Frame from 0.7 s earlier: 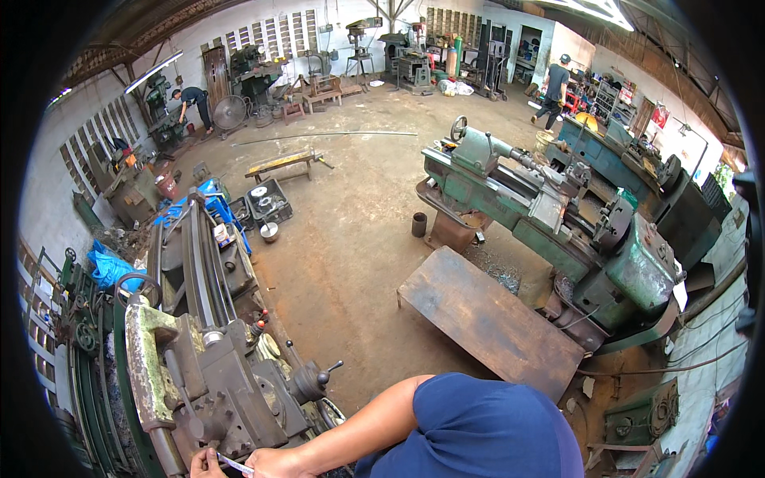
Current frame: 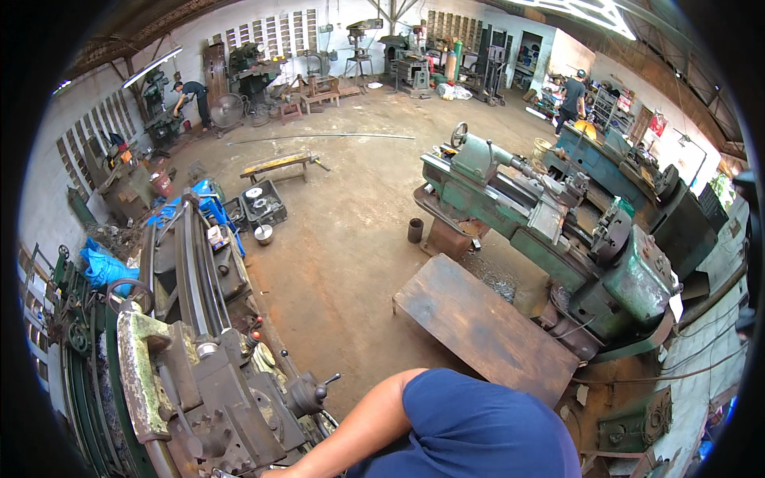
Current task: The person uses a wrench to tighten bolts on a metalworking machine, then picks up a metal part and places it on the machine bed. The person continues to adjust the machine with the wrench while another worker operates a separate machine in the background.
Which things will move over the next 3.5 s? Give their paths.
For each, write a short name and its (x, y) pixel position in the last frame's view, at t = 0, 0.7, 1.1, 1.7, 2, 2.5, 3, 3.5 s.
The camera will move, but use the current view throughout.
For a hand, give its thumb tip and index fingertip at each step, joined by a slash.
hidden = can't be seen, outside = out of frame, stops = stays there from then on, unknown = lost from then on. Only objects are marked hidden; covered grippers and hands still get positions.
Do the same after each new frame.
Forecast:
silver metal wrench: (229, 476) outside outside outside outside outside stops
left hand: (211, 476)/(198, 475) (244, 477)/(207, 474) outside/(206, 476) outside/(214, 470) (229, 470)/(220, 464) (225, 465)/(220, 459) (224, 466)/(222, 463) outside

